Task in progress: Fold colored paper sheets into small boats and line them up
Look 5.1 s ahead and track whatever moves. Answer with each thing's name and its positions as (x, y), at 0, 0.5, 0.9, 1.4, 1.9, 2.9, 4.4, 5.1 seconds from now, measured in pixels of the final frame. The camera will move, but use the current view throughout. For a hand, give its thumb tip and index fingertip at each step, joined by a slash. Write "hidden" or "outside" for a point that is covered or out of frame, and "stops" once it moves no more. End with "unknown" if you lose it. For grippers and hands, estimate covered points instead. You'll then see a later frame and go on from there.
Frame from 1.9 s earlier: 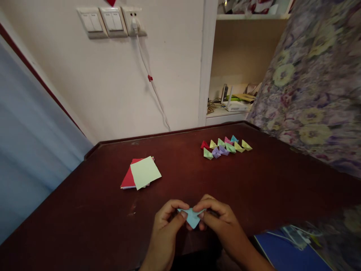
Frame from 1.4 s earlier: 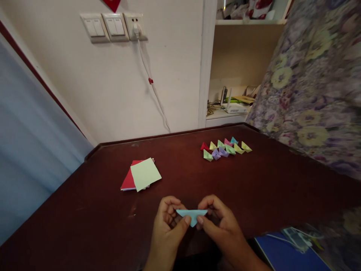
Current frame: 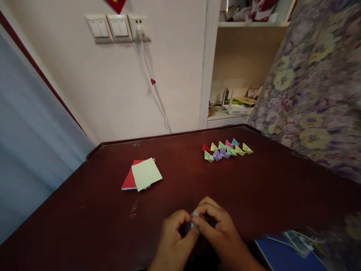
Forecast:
light blue folded paper boat: (194, 218) (197, 222) (197, 211) (196, 210) (194, 210) (194, 213) (195, 210) (198, 208)
left hand: (201, 220)/(197, 231) (197, 216)/(191, 228) (199, 218)/(196, 222) (195, 216)/(192, 228) (190, 214)/(190, 221) (183, 216)/(189, 217) (194, 213)/(190, 198) (198, 215)/(191, 199)
right hand: (194, 217)/(194, 222) (197, 212)/(197, 214) (200, 207)/(202, 208) (200, 207)/(199, 204) (199, 215)/(198, 217) (205, 213)/(200, 212) (200, 209)/(200, 209) (202, 213)/(206, 215)

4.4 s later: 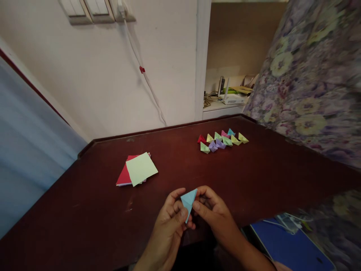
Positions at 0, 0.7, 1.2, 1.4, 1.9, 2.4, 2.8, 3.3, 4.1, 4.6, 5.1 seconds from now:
light blue folded paper boat: (189, 202) (192, 199) (189, 205) (186, 212) (187, 212) (190, 212) (195, 216) (193, 215) (187, 211) (189, 213) (190, 207)
left hand: (187, 205)/(184, 190) (192, 206)/(186, 191) (185, 206)/(183, 188) (185, 203)/(184, 190) (184, 203)/(189, 205) (191, 207)/(193, 216) (197, 212)/(196, 219) (197, 212)/(194, 226) (186, 207)/(187, 211) (187, 206)/(189, 213) (180, 203)/(180, 207)
right hand: (193, 201)/(194, 201) (196, 204)/(200, 206) (199, 214)/(186, 210) (196, 218)/(181, 213) (193, 215)/(187, 219) (194, 211)/(195, 201) (197, 202)/(201, 213) (196, 205)/(200, 216) (193, 208)/(188, 207) (194, 207)/(192, 214) (200, 200)/(199, 205)

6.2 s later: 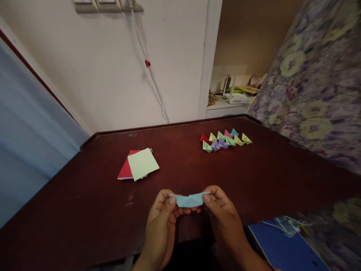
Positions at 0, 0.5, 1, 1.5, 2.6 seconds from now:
light blue folded paper boat: (190, 200) (190, 197) (185, 199) (185, 196) (185, 219)
left hand: (177, 195)/(176, 198) (179, 197)/(177, 188) (189, 205)/(179, 190) (183, 201)/(179, 187) (173, 189)/(196, 192)
right hand: (203, 193)/(203, 197) (201, 191)/(201, 195) (199, 197)/(198, 200) (199, 195)/(198, 201) (194, 199)/(182, 197)

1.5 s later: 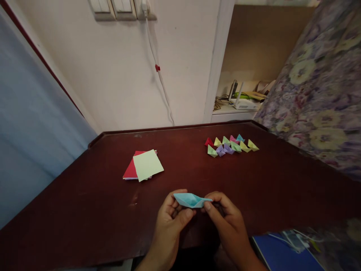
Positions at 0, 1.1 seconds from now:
light blue folded paper boat: (191, 200) (190, 224)
left hand: (189, 205)/(185, 191) (178, 192)/(201, 197)
right hand: (205, 201)/(204, 206) (200, 204)/(188, 201)

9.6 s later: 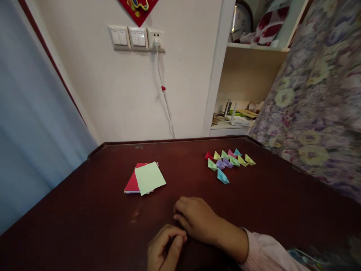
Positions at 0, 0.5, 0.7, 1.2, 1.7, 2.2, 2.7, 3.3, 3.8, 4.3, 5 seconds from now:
pale green paper sheet: (149, 178) (149, 178) (148, 177) (163, 216) (192, 232) (199, 238) (194, 232) (199, 223) (203, 228) (197, 229) (201, 219)
right hand: (178, 214)/(177, 216) (161, 188)/(154, 182) (161, 183)/(158, 185) (183, 212)/(179, 221) (219, 236)/(209, 212) (214, 237)/(207, 231) (213, 223)/(211, 204) (213, 224)/(208, 217) (216, 220)/(214, 226) (220, 207)/(212, 201) (208, 218)/(207, 201)

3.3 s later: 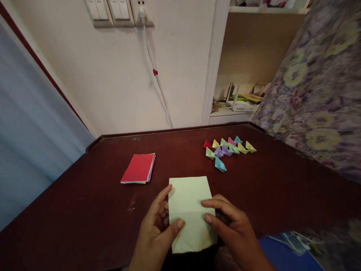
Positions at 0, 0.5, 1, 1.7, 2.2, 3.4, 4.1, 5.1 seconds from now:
pale green paper sheet: (191, 213) (194, 217) (189, 218) (193, 209) (187, 204) (194, 200) (193, 199) (200, 194)
left hand: (185, 215)/(172, 188) (182, 216)/(184, 221) (184, 211)/(184, 216) (183, 215)/(187, 203) (181, 206)/(181, 193) (197, 216)/(191, 204) (192, 212)/(187, 200) (188, 212)/(179, 193)
right hand: (205, 214)/(200, 207) (208, 210)/(206, 216) (213, 196)/(206, 190) (200, 208)/(201, 190) (206, 232)/(202, 211) (200, 209)/(207, 209) (199, 213)/(198, 204) (206, 201)/(204, 198)

